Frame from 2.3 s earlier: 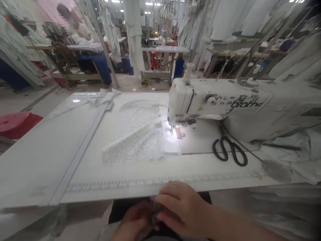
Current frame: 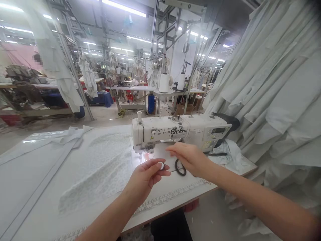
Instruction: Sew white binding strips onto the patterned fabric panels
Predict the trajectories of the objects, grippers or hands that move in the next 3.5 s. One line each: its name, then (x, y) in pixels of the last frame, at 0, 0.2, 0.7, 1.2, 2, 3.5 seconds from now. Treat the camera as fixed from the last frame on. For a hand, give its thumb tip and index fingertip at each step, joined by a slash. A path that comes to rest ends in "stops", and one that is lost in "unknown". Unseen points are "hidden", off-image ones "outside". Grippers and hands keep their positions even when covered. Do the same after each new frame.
small metal bobbin: (161, 166) (162, 166) (168, 175) (158, 151) (152, 177) (172, 116)
left hand: (163, 163)/(165, 161) (161, 163)/(163, 162) (171, 174)/(169, 170) (160, 149)/(161, 150) (140, 178)/(145, 182) unknown
right hand: (171, 155)/(165, 157) (171, 163)/(174, 169) (174, 164)/(179, 171) (183, 158)/(184, 170) (148, 186)/(145, 177) (175, 113)/(168, 105)

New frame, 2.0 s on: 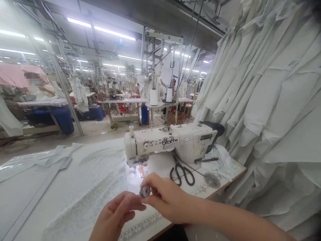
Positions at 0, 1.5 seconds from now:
small metal bobbin: (145, 191) (163, 128)
right hand: (142, 201)/(139, 192) (166, 125)/(159, 118)

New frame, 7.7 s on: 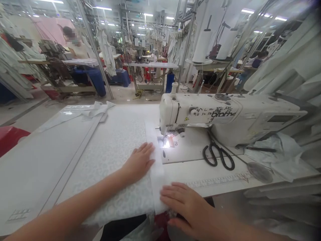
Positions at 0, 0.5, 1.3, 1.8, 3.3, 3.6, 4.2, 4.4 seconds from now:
leopard-patterned fabric panel: (120, 171) (125, 171) (132, 166) (132, 166) (128, 166) (125, 164) stops
white binding strip: (157, 174) (159, 176) (166, 174) (165, 173) (168, 175) (167, 172) (164, 188) (166, 191)
left hand: (153, 158)/(155, 148) (159, 154)/(159, 149) (164, 150)/(164, 144) (164, 149)/(165, 144) (164, 155)/(168, 147) (165, 186)/(165, 190) (171, 236)/(176, 236) (176, 240)/outside
right hand: (171, 220)/(160, 199) (161, 172)/(159, 152) (168, 170)/(166, 150) (168, 169)/(166, 149) (172, 166)/(168, 158) (190, 212)/(184, 211) (188, 216)/(181, 216) (184, 220)/(177, 215)

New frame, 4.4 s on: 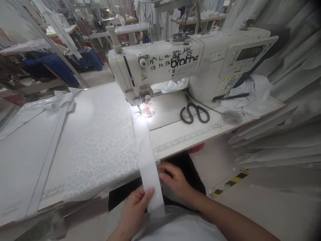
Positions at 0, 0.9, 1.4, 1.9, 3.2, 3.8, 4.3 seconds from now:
leopard-patterned fabric panel: (103, 147) (105, 148) (107, 149) (105, 151) (107, 145) (110, 151) (109, 151)
white binding strip: (146, 157) (146, 151) (144, 150) (142, 151) (142, 142) (149, 154) (150, 152)
left hand: (155, 189)/(160, 191) (137, 133)/(140, 129) (142, 140)/(147, 133) (141, 144)/(146, 134) (141, 154)/(147, 138) (152, 190)/(159, 187) (157, 201)/(166, 196)
right hand: (160, 174)/(155, 172) (158, 177)/(162, 184) (163, 178)/(150, 177) (154, 178)/(143, 178) (162, 158)/(151, 157) (163, 190)/(162, 190) (166, 198)/(171, 207)

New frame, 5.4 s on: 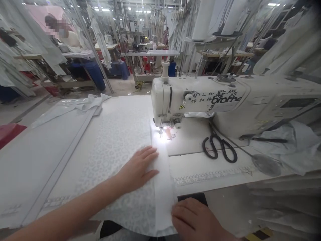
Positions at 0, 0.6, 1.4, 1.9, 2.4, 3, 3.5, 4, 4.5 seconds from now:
leopard-patterned fabric panel: (120, 164) (121, 144) (123, 122) (123, 120) (128, 119) (126, 120) (118, 151) (113, 171) (116, 170)
white binding strip: (163, 177) (159, 149) (151, 116) (150, 113) (152, 126) (151, 121) (129, 114) (110, 135) (112, 136)
left hand: (157, 170)/(160, 155) (152, 162)/(159, 155) (153, 144)/(159, 139) (153, 142)/(159, 137) (129, 118)/(128, 114) (155, 143)/(162, 138) (115, 138)/(107, 142) (155, 151)/(159, 144) (160, 154)/(163, 142)
right hand: (179, 218)/(172, 224) (170, 169)/(164, 174) (165, 144)/(160, 142) (166, 143)/(161, 141) (167, 145)/(163, 141) (166, 146)/(163, 139) (173, 140)/(171, 134) (164, 165)/(160, 147) (167, 151)/(161, 144)

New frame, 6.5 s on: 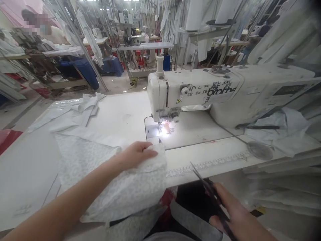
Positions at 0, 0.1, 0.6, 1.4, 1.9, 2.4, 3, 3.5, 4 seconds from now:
black-handled scissors: (213, 194) (205, 202) (192, 213) (204, 139) (213, 133) stops
leopard-patterned fabric panel: (108, 177) (94, 177) (86, 197) (90, 189) (89, 184) (85, 212) outside outside outside
white binding strip: (108, 141) (106, 153) (107, 176) (100, 162) (102, 163) (107, 182) (97, 197) (101, 235) hidden
left hand: (157, 151)/(154, 154) (161, 168)/(160, 170) (172, 194)/(172, 200) (150, 158)/(149, 152) (143, 168)/(152, 161) (171, 205)/(165, 198) (152, 217)/(152, 209) outside unknown
right hand: (212, 216)/(205, 192) (204, 222)/(201, 206) (190, 228)/(202, 228) (204, 151)/(207, 143) (168, 210)/(154, 197) (168, 200)/(172, 200) (166, 218)/(170, 229) outside outside

